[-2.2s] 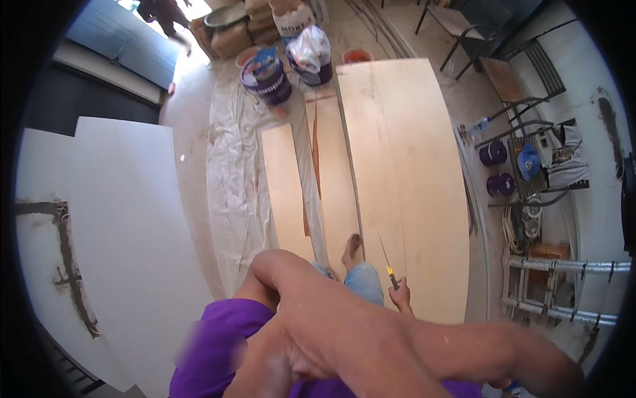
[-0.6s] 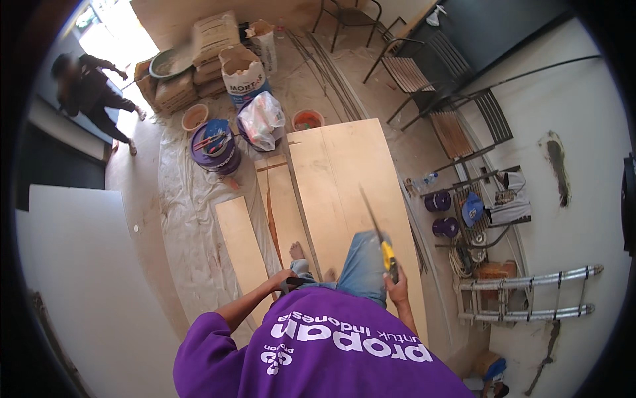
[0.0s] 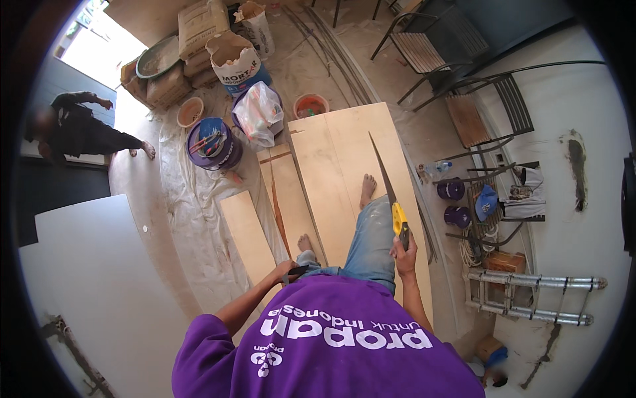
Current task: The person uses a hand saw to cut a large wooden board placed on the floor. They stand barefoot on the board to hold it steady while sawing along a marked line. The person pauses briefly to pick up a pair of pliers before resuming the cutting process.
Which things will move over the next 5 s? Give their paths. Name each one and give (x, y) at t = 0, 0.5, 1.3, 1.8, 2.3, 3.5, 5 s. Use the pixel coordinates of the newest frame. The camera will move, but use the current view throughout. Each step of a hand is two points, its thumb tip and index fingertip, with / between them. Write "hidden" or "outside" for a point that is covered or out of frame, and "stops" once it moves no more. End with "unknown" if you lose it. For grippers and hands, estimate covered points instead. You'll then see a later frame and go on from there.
hand saw with yellow and black handle: (395, 204) (405, 163) (378, 183) (400, 153) (356, 151) (341, 158) (337, 129)
large plywood board with marked line: (350, 181) (350, 181) (350, 181) (350, 181) (350, 181) (350, 181) (353, 156)
small thin stick: hidden hidden hidden hidden (302, 129) (305, 92) hidden
left hand: (302, 276)/(294, 274) (300, 250)/(291, 254) (295, 199)/(292, 198) (300, 168)/(294, 173) (300, 129)/(297, 132) (304, 93)/(302, 99) (319, 120)/(321, 115)
right hand: (396, 237)/(397, 231) (406, 198)/(406, 194) (378, 209)/(382, 201) (401, 173)/(404, 163) (349, 170)/(358, 165) (333, 169)/(343, 166) (340, 139)/(343, 137)

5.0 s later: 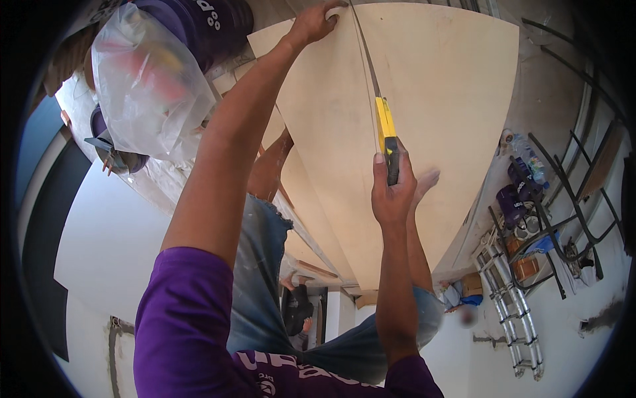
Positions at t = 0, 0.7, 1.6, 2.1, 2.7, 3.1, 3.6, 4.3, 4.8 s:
hand saw with yellow and black handle: (381, 101) (384, 106) (368, 51) (390, 124) (390, 129) (371, 58) (368, 41) (399, 155) (378, 116)
left hand: (335, 15)/(342, 3) (336, 16)/(348, 3) (336, 16)/(347, 3) (336, 18)/(346, 6) (340, 26)/(334, 8) (343, 34)/(336, 12) (344, 33)/(337, 12) (342, 35)/(333, 15) (343, 24)/(331, 8)
right hand: (380, 155)/(393, 135) (384, 152)/(399, 131) (372, 86)/(382, 71) (389, 168)/(403, 147) (388, 167)/(397, 147) (371, 98)/(381, 81) (370, 84)/(379, 69) (398, 191)/(409, 169) (375, 174)/(389, 149)

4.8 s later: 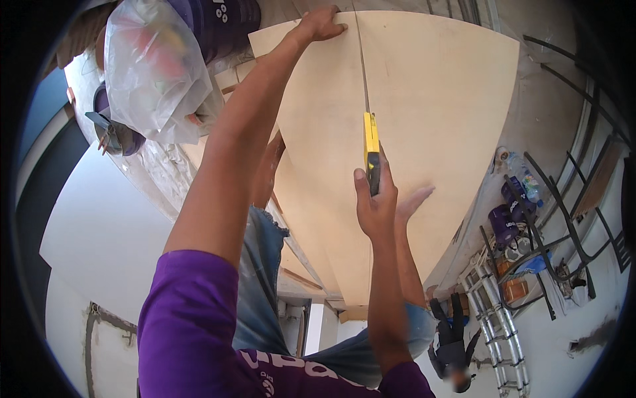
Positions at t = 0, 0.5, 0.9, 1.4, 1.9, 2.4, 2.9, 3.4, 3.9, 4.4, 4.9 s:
hand saw with yellow and black handle: (369, 115) (370, 52) (371, 49) (371, 40) (372, 40) (373, 42) (373, 55) (362, 50) (375, 62) stops
large plywood board with marked line: (401, 134) (413, 138) (414, 136) (415, 134) (417, 137) (415, 136) (412, 138) (418, 151) (381, 147) (418, 136) (419, 136)
left hand: (345, 29)/(335, 13) (351, 30)/(340, 16) (352, 30)/(341, 17) (351, 27)/(340, 14) (354, 28)/(342, 14) (354, 30)/(342, 14) (352, 30)/(339, 16) (298, 89)/(284, 69) (347, 18)/(327, 4) (349, 22)/(331, 11) (350, 21)/(333, 9)
right hand: (361, 173)/(377, 149) (367, 85)/(369, 92) (369, 84)/(375, 84) (371, 75)/(375, 71) (371, 72)/(375, 74) (374, 76)/(376, 85) (372, 88)/(378, 79) (362, 89)/(371, 73) (376, 90)/(379, 92) (385, 80)/(383, 80) (387, 84)/(384, 92)

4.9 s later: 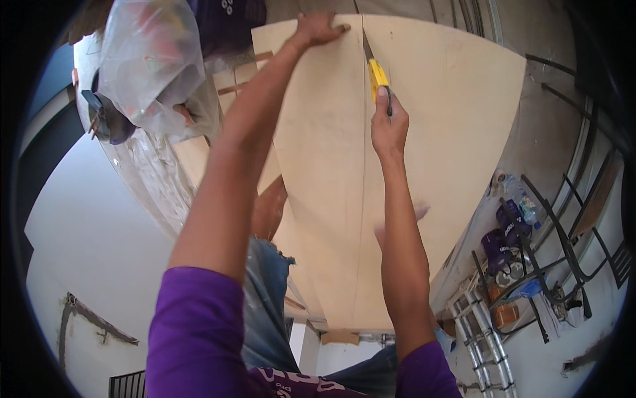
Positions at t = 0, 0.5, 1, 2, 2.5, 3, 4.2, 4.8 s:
hand saw with yellow and black handle: (374, 64) (372, 67) (374, 82) (376, 113) (376, 138) (378, 171) (367, 138) (374, 110)
large plywood board with marked line: (415, 151) (415, 149) (414, 153) (407, 145) (402, 148) (399, 149) (401, 149) (407, 149)
left hand: (350, 28)/(334, 16) (346, 26)/(329, 13) (345, 25)/(328, 15) (339, 23)/(322, 8) (338, 29)/(322, 13) (333, 28)/(316, 12) (338, 29)/(321, 11) (339, 29)/(324, 13)
right hand: (385, 88)/(381, 98) (380, 96)/(377, 105) (378, 114)/(378, 109) (379, 152)/(384, 140) (375, 182)/(388, 164) (375, 206)/(388, 185) (367, 171)/(378, 153) (371, 150)/(381, 135)

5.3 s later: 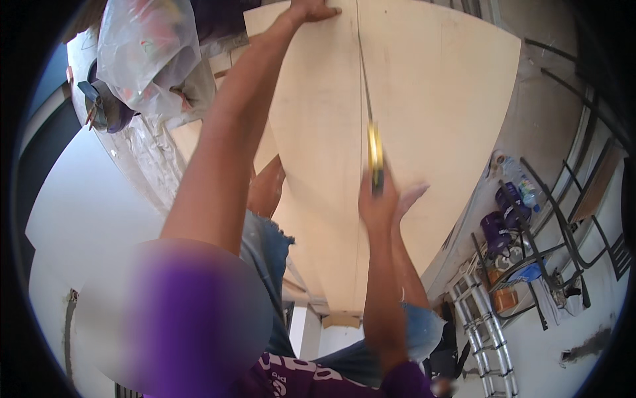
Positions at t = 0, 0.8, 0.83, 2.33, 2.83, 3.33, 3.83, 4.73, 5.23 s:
hand saw with yellow and black handle: (372, 125) (367, 73) (371, 87) (372, 144) (373, 144) (377, 158) (381, 178) (386, 165) (377, 147)
right hand: (372, 169)/(384, 149) (364, 115)/(375, 101) (367, 133)/(378, 116) (371, 177)/(382, 157) (372, 180)/(384, 160) (374, 188)/(379, 180) (377, 203)/(383, 191) (382, 219)/(388, 207) (374, 184)/(384, 164)

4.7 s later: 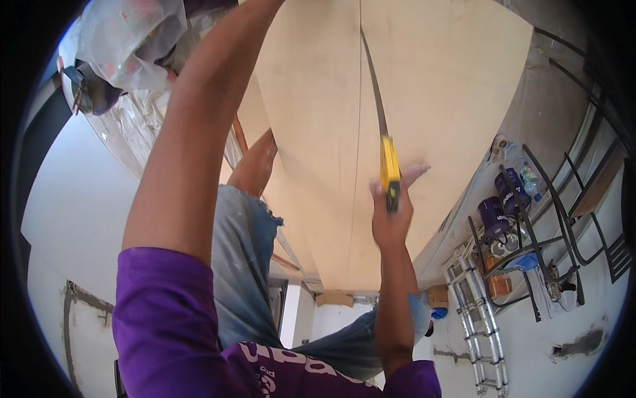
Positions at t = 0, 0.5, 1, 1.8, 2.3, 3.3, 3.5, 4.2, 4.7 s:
hand saw with yellow and black handle: (386, 138) (376, 118) (378, 146) (371, 70) (373, 74) (370, 91) (363, 88) (374, 81) (376, 73)
large plywood board with marked line: (402, 104) (400, 102) (399, 101) (405, 104) (407, 105) (399, 108) (403, 116) (413, 121) (414, 121)
left hand: outside outside outside outside outside outside outside (277, 26)/(264, 33) (272, 26)/(266, 36)
right hand: (380, 197)/(386, 184) (372, 158)/(384, 137) (375, 189)/(387, 170) (367, 117)/(377, 101) (370, 122)/(379, 109) (364, 122)/(377, 105) (362, 121)/(374, 104) (379, 103)/(379, 101) (379, 107)/(376, 107)

